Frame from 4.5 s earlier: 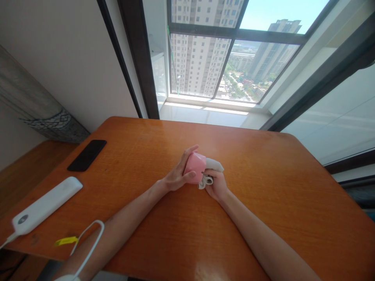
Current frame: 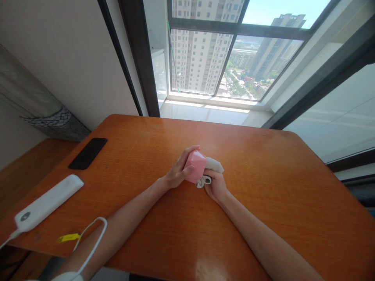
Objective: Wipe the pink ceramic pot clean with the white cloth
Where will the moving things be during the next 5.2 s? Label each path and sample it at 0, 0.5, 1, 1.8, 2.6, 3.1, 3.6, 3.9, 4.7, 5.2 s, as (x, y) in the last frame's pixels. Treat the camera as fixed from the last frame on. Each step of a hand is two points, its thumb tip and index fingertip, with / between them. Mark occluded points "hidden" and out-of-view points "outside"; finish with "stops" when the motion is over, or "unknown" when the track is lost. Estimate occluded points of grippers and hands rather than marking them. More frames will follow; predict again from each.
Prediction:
white cloth: (211, 168) (209, 173) (207, 175) (212, 165) (210, 164) (211, 166) (209, 167) (206, 168) (210, 168) (212, 163)
left hand: (194, 168)/(198, 148) (191, 165)/(198, 149) (189, 160)/(199, 148) (197, 168)/(198, 147) (194, 161)/(196, 146) (194, 162)/(196, 147) (191, 160)/(195, 147) (189, 157)/(195, 147) (189, 158)/(196, 145) (195, 160)/(196, 144)
right hand: (199, 171)/(199, 168) (198, 173)/(199, 177) (199, 174)/(199, 184) (201, 169)/(202, 166) (199, 168)/(199, 157) (196, 174)/(197, 164) (192, 173)/(195, 169) (192, 174)/(195, 172) (195, 171)/(197, 170) (200, 168)/(200, 158)

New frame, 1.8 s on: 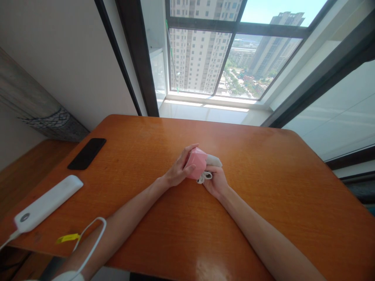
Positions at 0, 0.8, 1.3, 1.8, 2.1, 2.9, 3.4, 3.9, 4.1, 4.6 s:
white cloth: (211, 164) (209, 163) (210, 165) (208, 166) (205, 168) (209, 167) (211, 162) (210, 163) (210, 165) (203, 170)
left hand: (196, 167)/(197, 146) (193, 160)/(195, 146) (193, 162)/(195, 146) (190, 159)/(194, 146) (188, 156)/(194, 146) (188, 157)/(195, 144) (194, 159)/(195, 143) (193, 159)/(196, 144) (193, 158)/(196, 143) (187, 154)/(195, 147)
right hand: (200, 168)/(201, 166) (198, 167)/(198, 156) (195, 173)/(197, 163) (191, 172)/(194, 168) (192, 173)/(195, 171) (194, 171)/(196, 169) (199, 167)/(199, 157) (195, 169)/(197, 160) (193, 170)/(195, 164) (195, 173)/(193, 175)

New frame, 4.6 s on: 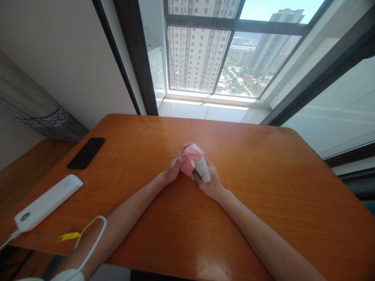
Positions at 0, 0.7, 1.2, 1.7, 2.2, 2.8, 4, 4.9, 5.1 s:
white cloth: (202, 169) (209, 164) (210, 162) (210, 161) (208, 163) (201, 169) (212, 161) stops
left hand: (186, 153)/(194, 145) (186, 157)/(193, 140) (191, 158)/(195, 143) (191, 157)/(194, 143) (188, 153)/(193, 144) (182, 151)/(192, 146) (189, 159)/(194, 142) (190, 157)/(194, 142) (190, 155)/(193, 142)
right hand: (194, 171)/(193, 174) (192, 169)/(195, 165) (200, 165)/(200, 153) (196, 167)/(199, 152) (191, 168)/(192, 162) (193, 172)/(190, 172) (203, 165)/(203, 153) (198, 165)/(200, 152) (196, 166)/(199, 153)

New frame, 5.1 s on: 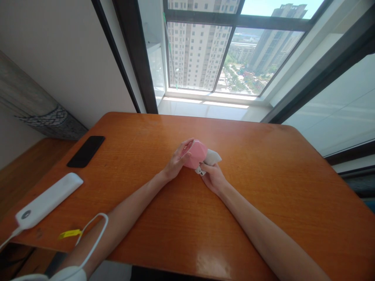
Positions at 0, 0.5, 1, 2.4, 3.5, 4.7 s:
white cloth: (211, 158) (210, 160) (204, 164) (197, 170) (212, 158) (202, 167)
left hand: (190, 153)/(194, 140) (189, 151)/(193, 141) (182, 147)/(193, 142) (177, 146)/(195, 146) (198, 172)/(193, 138) (186, 151)/(195, 146)
right hand: (197, 164)/(199, 151) (193, 164)/(194, 154) (191, 166)/(193, 164) (197, 166)/(190, 167) (199, 161)/(200, 153) (195, 168)/(191, 172)

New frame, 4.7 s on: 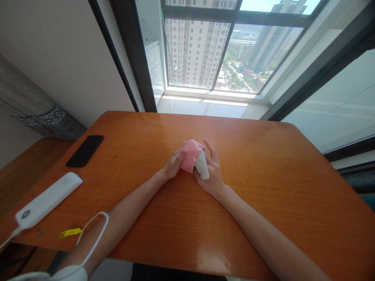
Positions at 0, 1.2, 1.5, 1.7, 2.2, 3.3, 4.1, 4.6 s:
white cloth: (202, 165) (212, 155) (211, 156) (211, 157) (211, 158) (198, 168) (206, 161) (206, 162)
left hand: (185, 149)/(194, 145) (197, 172)/(191, 135) (199, 168)/(192, 136) (198, 166)/(192, 137) (197, 164)/(193, 138) (181, 148)/(200, 151) (191, 153)/(194, 142) (191, 153)/(195, 142)
right hand: (194, 166)/(190, 170) (198, 159)/(200, 154) (197, 160)/(198, 151) (197, 158)/(197, 150) (198, 159)/(195, 151) (195, 167)/(190, 168) (204, 156)/(201, 159) (206, 152)/(201, 153)

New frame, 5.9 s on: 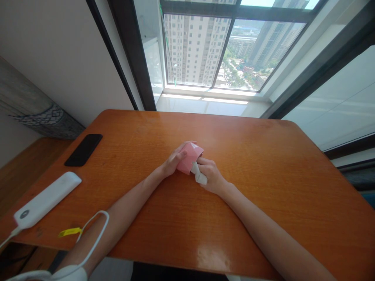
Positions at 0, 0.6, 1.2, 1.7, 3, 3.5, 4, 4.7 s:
white cloth: (199, 175) (205, 164) (208, 159) (205, 163) (203, 165) (202, 164) (197, 177) (204, 165)
left hand: (188, 152)/(196, 144) (185, 149)/(198, 143) (191, 153)/(194, 140) (187, 152)/(194, 144) (183, 146)/(195, 145) (182, 147)/(195, 145) (188, 153)/(197, 145) (182, 147)/(196, 140)
right hand: (195, 174)/(195, 179) (197, 164)/(196, 162) (199, 159)/(197, 154) (194, 163)/(196, 167) (197, 162)/(194, 156) (195, 165)/(195, 165) (193, 174)/(194, 181) (197, 161)/(195, 156)

